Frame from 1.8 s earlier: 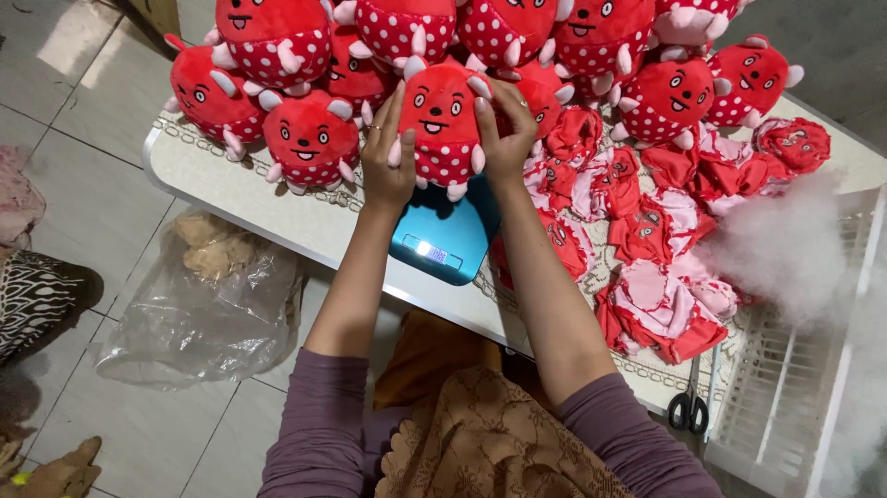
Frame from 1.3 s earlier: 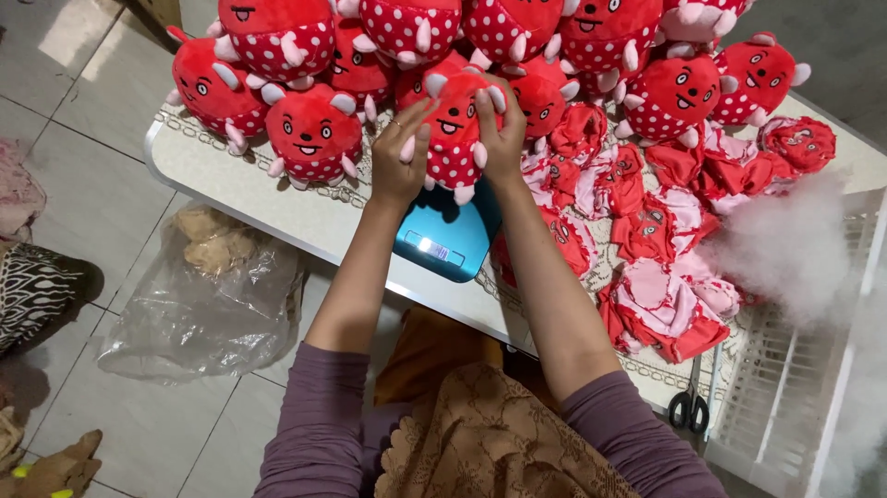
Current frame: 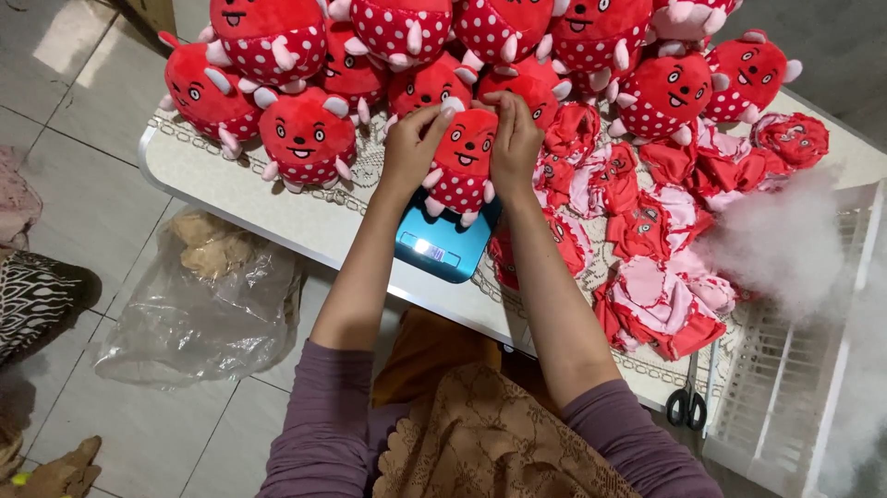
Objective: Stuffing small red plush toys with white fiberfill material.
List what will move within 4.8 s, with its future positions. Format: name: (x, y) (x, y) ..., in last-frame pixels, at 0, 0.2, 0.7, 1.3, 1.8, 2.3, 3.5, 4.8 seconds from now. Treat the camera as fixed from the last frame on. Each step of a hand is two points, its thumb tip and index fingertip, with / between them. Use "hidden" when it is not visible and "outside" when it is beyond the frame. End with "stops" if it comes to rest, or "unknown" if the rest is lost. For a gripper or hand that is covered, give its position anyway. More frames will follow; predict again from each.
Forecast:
red polka-dot plush toy: (464, 159) (460, 164) (457, 164) (457, 163) (457, 163) (457, 163) (457, 165) (694, 165)
left hand: (451, 113)/(452, 102) (458, 119)/(450, 118) (450, 121)/(439, 108) (421, 97)/(430, 93) (419, 97)/(430, 94) (415, 99)/(430, 97) (445, 117)/(438, 103) (656, 180)/(662, 168)
right hand: (506, 100)/(487, 98) (505, 105)/(482, 105) (490, 106)/(473, 110) (523, 89)/(501, 92) (521, 93)/(502, 96) (522, 96)/(501, 100) (484, 124)/(479, 120) (704, 191)/(703, 172)

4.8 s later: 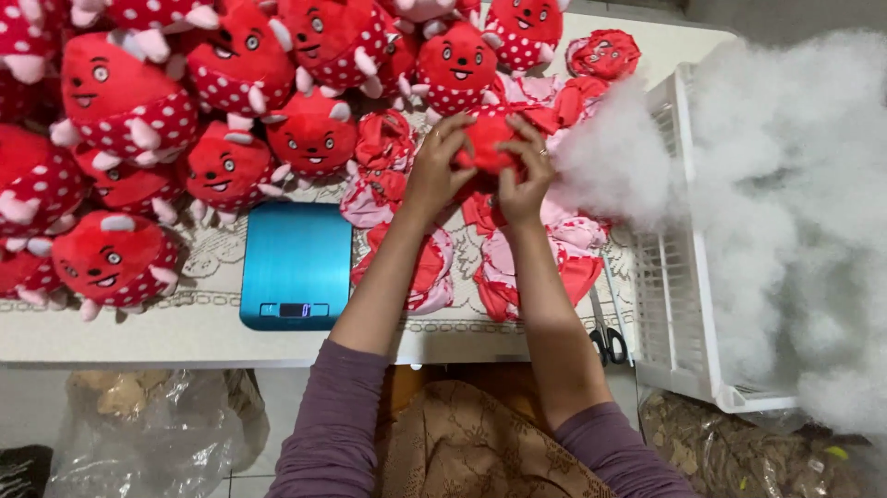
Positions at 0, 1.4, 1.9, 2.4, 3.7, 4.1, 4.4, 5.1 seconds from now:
red polka-dot plush toy: (488, 142) (484, 161) (482, 160) (485, 159) stops
white fiberfill tuft: hidden (550, 157) (557, 154) (563, 152) (524, 159) (484, 174) (493, 169) hidden
left hand: (473, 165)/(466, 154) (532, 153)/(550, 123) (547, 158)/(554, 141) (549, 148)/(549, 146) (494, 190)/(505, 131) (486, 151)/(484, 115) (493, 159)/(492, 126) (490, 159)/(484, 129)
right hand: (510, 162)/(497, 147) (567, 164)/(567, 140) (552, 140)/(559, 116) (558, 149)/(562, 149) (523, 159)/(525, 154) (482, 182)/(482, 171) (496, 169)/(494, 130) (490, 185)/(488, 165)

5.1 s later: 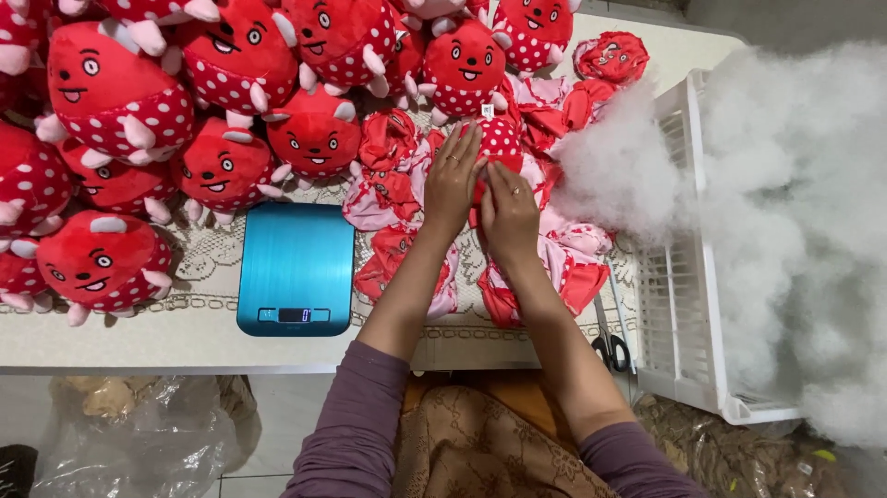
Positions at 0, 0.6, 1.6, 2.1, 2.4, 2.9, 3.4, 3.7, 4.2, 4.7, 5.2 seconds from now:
red polka-dot plush toy: (488, 158) (488, 159) (488, 159) (485, 160) (487, 161) (486, 161) (488, 159) (487, 159) (487, 156) (487, 148) (472, 149)
white fiberfill tuft: hidden hidden hidden (567, 167) (566, 161) (559, 167) (565, 158) (552, 166) (521, 158) (483, 166) hidden
left hand: (488, 161)/(483, 129) (495, 167)/(492, 135) (559, 157)/(582, 121) (549, 156)/(550, 153) (559, 153)/(566, 137) (552, 152)/(548, 158) (540, 142)/(543, 144) (555, 156)/(541, 141) (488, 180)/(503, 131) (473, 159)/(475, 117) (478, 165)/(479, 127)
right hand: (489, 188)/(487, 168) (493, 142)/(491, 124) (569, 173)/(570, 154) (580, 152)/(582, 148) (566, 148)/(572, 150) (566, 152)/(568, 152) (605, 152)/(608, 153) (555, 157)/(585, 115) (535, 171)/(533, 147) (485, 172)/(491, 170) (481, 142)/(483, 120)

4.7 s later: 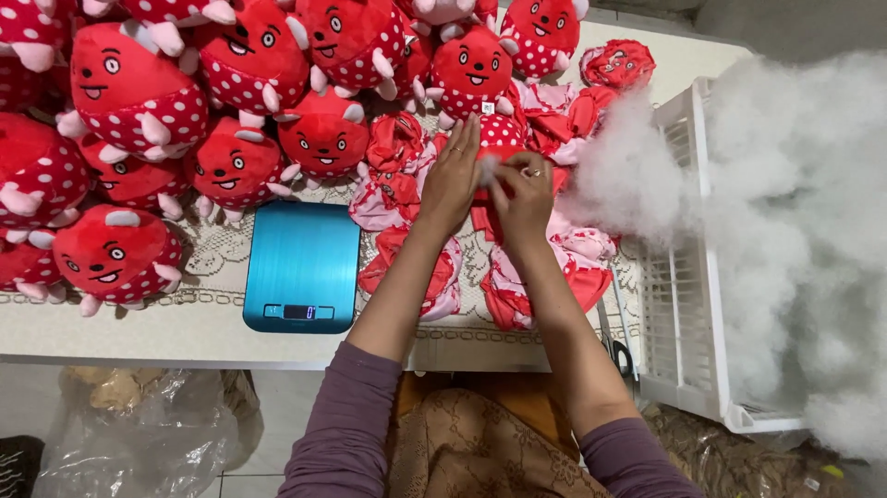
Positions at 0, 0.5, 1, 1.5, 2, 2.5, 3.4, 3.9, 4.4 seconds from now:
left hand: (478, 163)/(480, 122) (483, 170)/(485, 132) (490, 167)/(490, 137) (491, 170)/(491, 136) (502, 176)/(489, 133) (486, 179)/(488, 138) (482, 185)/(470, 136) (486, 176)/(487, 147) (473, 169)/(483, 146)
right hand: (490, 176)/(495, 174) (486, 146)/(488, 125) (486, 170)/(486, 117) (491, 175)/(485, 117) (491, 157)/(481, 117) (497, 183)/(491, 127) (493, 158)/(487, 118) (496, 169)/(494, 170) (487, 175)/(491, 160)

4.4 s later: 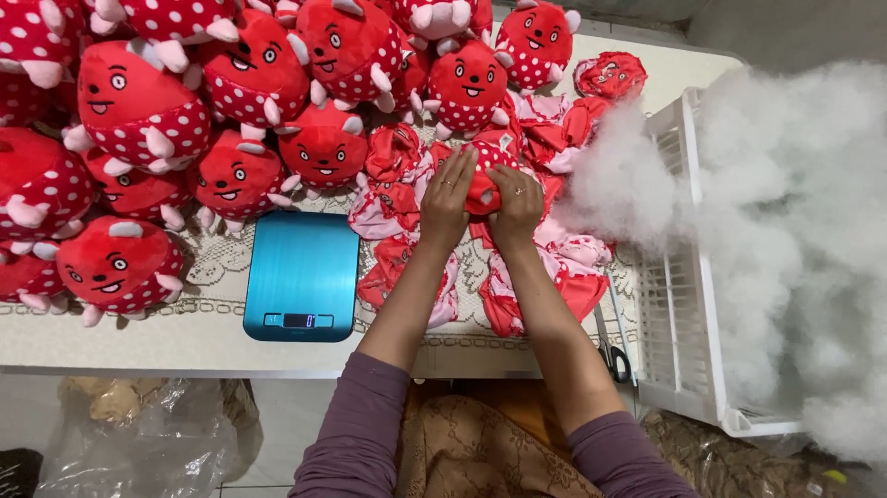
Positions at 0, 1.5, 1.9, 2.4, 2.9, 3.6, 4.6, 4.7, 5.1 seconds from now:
red polka-dot plush toy: (481, 176) (479, 173) (478, 168) (480, 170) (479, 171) (485, 168) (489, 171) (499, 165) (493, 170)
left hand: (470, 178)/(479, 155) (467, 186)/(486, 180) (463, 178)/(473, 171) (463, 180)/(480, 173) (478, 186)/(490, 176) (495, 198)/(495, 189) (505, 210)/(510, 194) (505, 208)/(514, 188) (501, 204)/(496, 190)
right hand: (484, 184)/(487, 169) (486, 181)/(498, 161) (474, 185)/(513, 162) (480, 182)/(506, 169) (486, 209)/(509, 175) (489, 182)/(515, 161) (507, 180)/(521, 171) (512, 182)/(527, 176) (495, 188)/(521, 176)

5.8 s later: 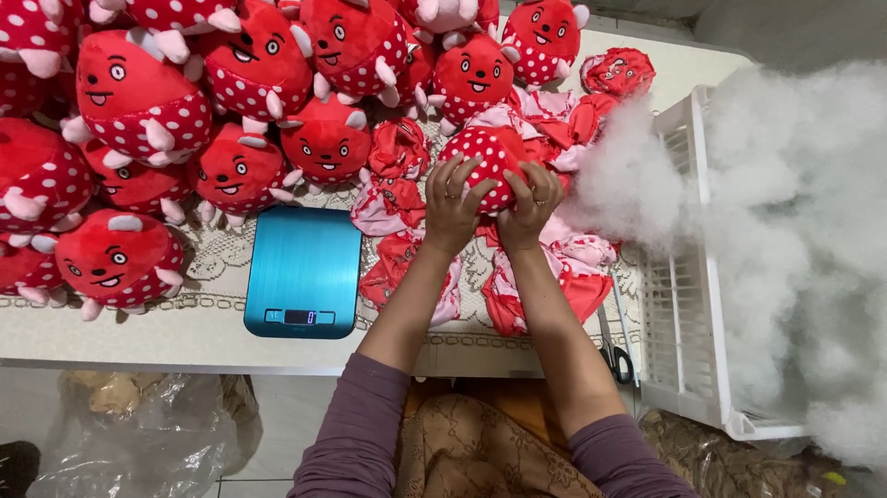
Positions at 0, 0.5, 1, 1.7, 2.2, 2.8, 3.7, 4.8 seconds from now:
red polka-dot plush toy: (484, 166) (482, 165) (476, 159) (462, 152) (463, 152) (466, 150) (471, 162) (496, 161)
left hand: (482, 187)/(496, 176) (491, 189)/(490, 173) (483, 180)/(489, 172) (476, 173)/(468, 168) (478, 173)/(475, 171) (473, 170)/(476, 149) (468, 176)/(476, 154) (491, 208)/(480, 185)
right hand: (503, 176)/(507, 169) (495, 180)/(509, 174) (498, 178)/(506, 173) (510, 174)/(533, 160) (511, 165)/(514, 131) (554, 136)/(539, 114) (497, 169)/(496, 169) (488, 168)/(542, 146)

